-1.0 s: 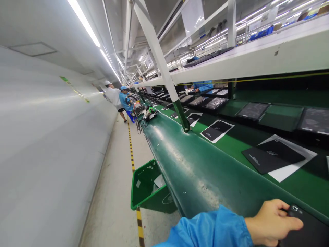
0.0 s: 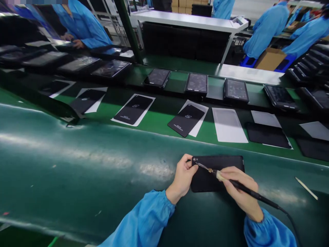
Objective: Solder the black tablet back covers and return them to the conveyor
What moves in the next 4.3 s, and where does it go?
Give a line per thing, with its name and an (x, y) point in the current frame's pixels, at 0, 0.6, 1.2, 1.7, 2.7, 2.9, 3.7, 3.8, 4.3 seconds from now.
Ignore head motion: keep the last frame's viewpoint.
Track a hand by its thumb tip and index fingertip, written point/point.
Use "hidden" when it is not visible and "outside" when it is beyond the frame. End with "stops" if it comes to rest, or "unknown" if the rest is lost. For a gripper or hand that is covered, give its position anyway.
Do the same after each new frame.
soldering iron: (234, 183) (234, 181) (237, 179) (237, 178) (234, 188) (233, 188) (266, 176) (283, 171) outside
black tablet back cover: (218, 174) (219, 176) (219, 177) (219, 178) (219, 176) (219, 176) (217, 172) (216, 168) (252, 133)
left hand: (202, 166)/(195, 162) (203, 167)/(196, 163) (204, 168)/(197, 164) (204, 169)/(198, 165) (204, 167)/(196, 163) (204, 168)/(196, 163) (205, 164)/(197, 160) (206, 161)/(199, 156) (248, 123)/(242, 121)
right hand: (224, 180)/(221, 178) (224, 179)/(220, 177) (227, 177)/(222, 175) (225, 175)/(222, 174) (226, 183)/(224, 180) (224, 182)/(221, 179) (261, 169)/(257, 166) (284, 165)/(277, 163) outside/(328, 175)

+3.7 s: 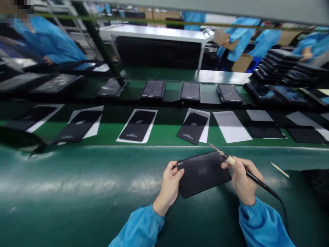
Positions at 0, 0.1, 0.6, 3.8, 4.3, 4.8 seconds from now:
soldering iron: (241, 168) (253, 161) (296, 165) (268, 150) (259, 147) (250, 169)
black tablet back cover: (204, 174) (204, 170) (239, 130) (271, 130) stops
black tablet back cover: (192, 128) (192, 128) (192, 128) hidden hidden (201, 172)
left hand: (187, 169)/(181, 167) (188, 165)/(182, 162) (224, 122)/(219, 121) unknown
right hand: (236, 163)/(233, 161) (253, 156)/(248, 154) (299, 158)/(288, 156) (281, 147)/(258, 144) (272, 148)/(255, 144) (245, 164)/(238, 161)

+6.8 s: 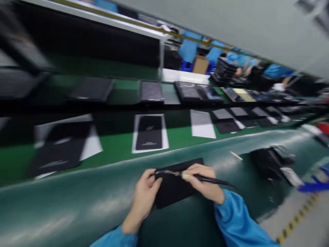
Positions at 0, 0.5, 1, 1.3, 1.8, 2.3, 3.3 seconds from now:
soldering iron: (196, 177) (187, 178) (184, 177) (186, 180) (185, 181) (188, 190) (186, 199)
black tablet back cover: (179, 183) (171, 186) (169, 187) (171, 186) (172, 186) (173, 183) (175, 181)
left hand: (164, 179)/(158, 174) (159, 181)/(154, 179) stops
right hand: (184, 178)/(181, 177) (178, 180)/(174, 179) (176, 178)/(173, 179) (177, 181)/(173, 181) (176, 181)/(172, 181) (181, 186)/(178, 183) (181, 193)/(179, 191)

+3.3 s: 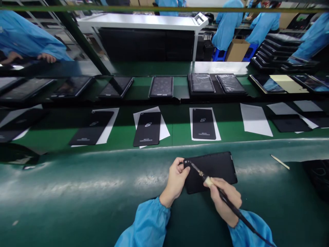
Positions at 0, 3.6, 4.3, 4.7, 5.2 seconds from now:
soldering iron: (218, 191) (262, 163) (225, 188) (224, 185) (225, 180)
black tablet back cover: (210, 172) (280, 126) stops
black tablet back cover: (204, 123) hidden (208, 185) stops
right hand: (213, 185)/(211, 182) (261, 159)/(247, 157) (215, 185)/(211, 183) (214, 184)/(210, 181) (215, 179)/(211, 177)

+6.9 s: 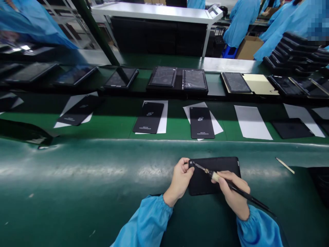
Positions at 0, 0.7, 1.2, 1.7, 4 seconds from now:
soldering iron: (227, 184) (221, 191) (266, 162) outside (284, 159)
black tablet back cover: (215, 176) (216, 175) (218, 174) (263, 128) (282, 127)
left hand: (197, 167)/(192, 164) (198, 167)/(192, 164) (202, 164)/(195, 161) (251, 120)/(242, 119) unknown
right hand: (220, 178)/(217, 176) (215, 184)/(213, 182) (265, 157)/(260, 155) outside/(326, 163) (283, 155)/(270, 151)

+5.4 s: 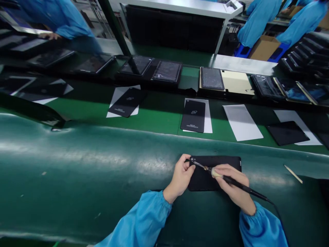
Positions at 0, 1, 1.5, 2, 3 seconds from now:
soldering iron: (227, 179) (229, 175) (226, 177) (227, 185) (221, 188)

